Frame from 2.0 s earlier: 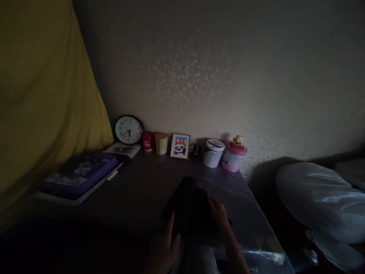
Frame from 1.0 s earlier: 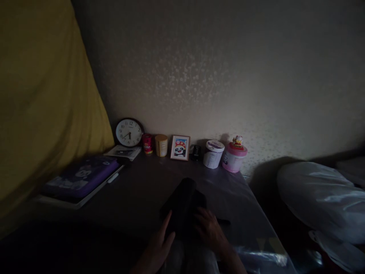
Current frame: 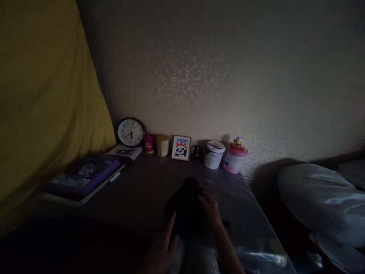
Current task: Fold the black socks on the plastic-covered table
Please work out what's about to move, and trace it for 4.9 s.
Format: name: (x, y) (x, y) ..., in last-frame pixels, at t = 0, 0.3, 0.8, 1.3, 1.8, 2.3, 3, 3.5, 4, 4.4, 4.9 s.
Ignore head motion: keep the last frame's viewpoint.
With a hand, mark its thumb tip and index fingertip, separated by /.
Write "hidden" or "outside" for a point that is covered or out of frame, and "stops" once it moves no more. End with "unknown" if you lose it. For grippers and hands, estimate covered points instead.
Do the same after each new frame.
left hand: (176, 235)/(174, 213) (177, 240)/(174, 213) (175, 240)/(168, 210) (177, 236)/(177, 212) (176, 236)/(173, 213) (176, 234)/(172, 212) (176, 232)/(173, 210) (178, 236)/(173, 212) (178, 236)/(173, 215) (177, 236)/(168, 209) (177, 235)/(174, 213)
right hand: (200, 195)/(199, 193) (188, 191)/(191, 186) (183, 195)/(181, 190) (186, 200)/(182, 199) (191, 186)/(187, 183) (211, 194)/(208, 192) (202, 196)/(200, 199) (193, 190)/(193, 188) (189, 191)/(187, 187) (181, 200)/(176, 197) (181, 213)/(175, 211)

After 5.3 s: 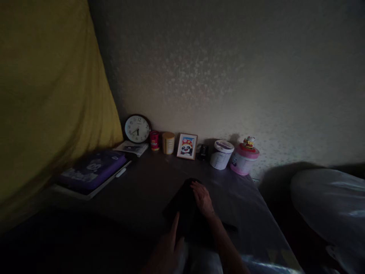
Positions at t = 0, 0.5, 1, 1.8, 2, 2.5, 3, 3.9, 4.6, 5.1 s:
right hand: (194, 190)/(189, 186) (216, 202)/(212, 200) (208, 201)/(208, 198) (191, 192)/(190, 186) (189, 196)/(187, 188) (189, 202)/(184, 200) (198, 186)/(193, 182) unknown

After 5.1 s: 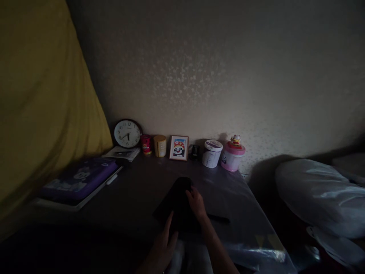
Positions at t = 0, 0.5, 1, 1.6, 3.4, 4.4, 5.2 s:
right hand: (187, 191)/(187, 187) (178, 203)/(176, 197) (182, 203)/(176, 202) (201, 190)/(197, 188) (185, 189)/(185, 185) (179, 201)/(175, 196) (199, 194)/(195, 195)

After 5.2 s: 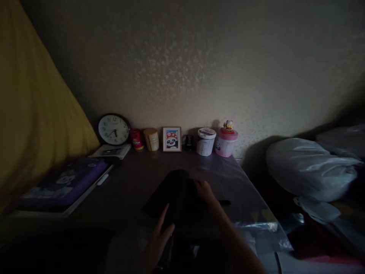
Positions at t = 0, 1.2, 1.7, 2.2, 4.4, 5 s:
left hand: (168, 221)/(167, 203) (165, 223)/(169, 206) (162, 229)/(170, 221) (166, 224)/(159, 203) (170, 215)/(165, 205) (171, 218)/(166, 206)
right hand: (196, 182)/(192, 183) (182, 177)/(182, 173) (177, 180)/(177, 176) (172, 196)/(168, 195) (206, 199)/(208, 204) (197, 196)/(196, 191)

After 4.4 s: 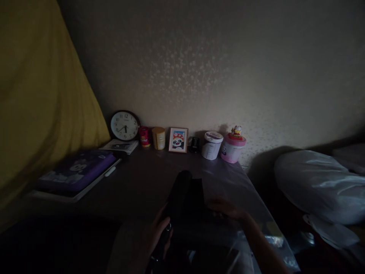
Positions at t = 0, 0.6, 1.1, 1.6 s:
right hand: (208, 204)/(209, 208) (199, 199)/(199, 194) (176, 192)/(176, 184) (173, 195)/(171, 187)

